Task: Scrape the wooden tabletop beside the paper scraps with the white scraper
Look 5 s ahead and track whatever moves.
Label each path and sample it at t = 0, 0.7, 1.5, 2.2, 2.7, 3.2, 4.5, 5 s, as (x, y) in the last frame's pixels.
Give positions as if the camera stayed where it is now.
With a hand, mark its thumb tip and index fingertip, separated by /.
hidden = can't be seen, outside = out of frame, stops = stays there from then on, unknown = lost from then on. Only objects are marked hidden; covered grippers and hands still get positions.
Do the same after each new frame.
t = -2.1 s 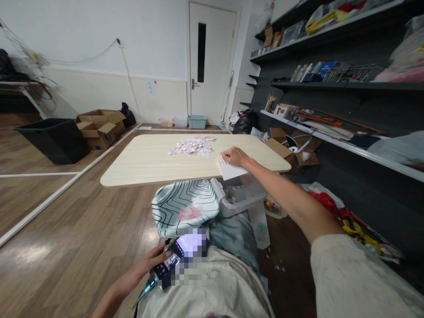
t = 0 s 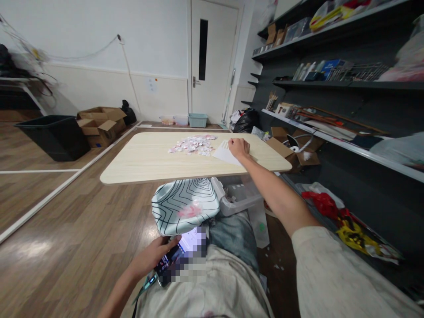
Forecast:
white plastic scraper: (227, 153) (224, 152) (240, 161) (249, 159) (250, 158) (249, 158) (227, 154) (228, 152)
left hand: (180, 234)/(183, 232) (176, 241)/(182, 238) (173, 240)/(184, 242) (121, 146)/(132, 145) unknown
right hand: (230, 139)/(231, 143) (226, 138)/(228, 142) (233, 149)/(235, 154) (252, 148)/(254, 151) (254, 145)/(255, 150) (254, 148)/(255, 151) (231, 143)/(230, 146) (236, 143)/(236, 145)

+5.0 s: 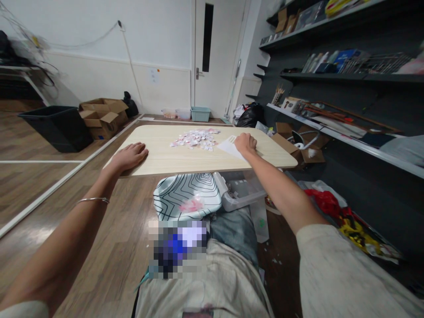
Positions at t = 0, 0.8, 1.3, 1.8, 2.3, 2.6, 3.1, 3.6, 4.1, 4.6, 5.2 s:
white plastic scraper: (231, 147) (222, 154) (228, 149) (226, 146) (226, 144) (226, 141) (208, 140) (220, 146) (219, 147) (211, 156) (213, 163)
right hand: (240, 138)/(239, 139) (220, 142)/(219, 144) (234, 140)/(234, 142) (230, 131)/(230, 134) (230, 129)/(230, 131) (229, 125)/(228, 127) (208, 123)/(209, 126) (220, 131)/(220, 133) (221, 131)/(222, 134) (211, 139)/(211, 142) (207, 144)/(207, 148)

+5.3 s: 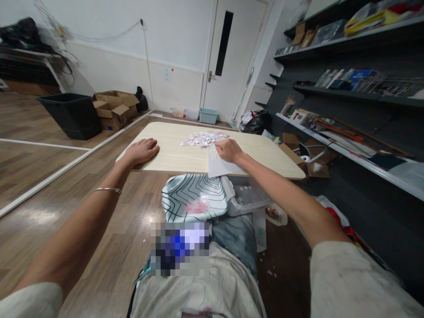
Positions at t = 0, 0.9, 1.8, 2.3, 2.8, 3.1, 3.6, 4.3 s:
white plastic scraper: (222, 163) (240, 157) (230, 155) (229, 151) (223, 159) (217, 167) (242, 160) (245, 159)
right hand: (219, 147)/(218, 151) (247, 147)/(246, 150) (232, 139)/(230, 142) (233, 134)/(232, 136) (226, 143)/(225, 146) (217, 151)/(217, 156) (245, 149)/(243, 153) (252, 148)/(251, 151)

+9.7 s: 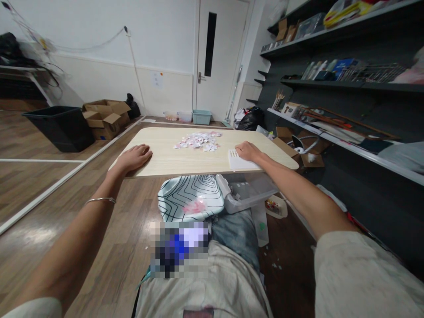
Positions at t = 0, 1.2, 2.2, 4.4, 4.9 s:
left hand: (151, 152)/(150, 149) (150, 151)/(148, 148) (151, 151)/(148, 148) (158, 139)/(144, 147) (152, 141)/(143, 146)

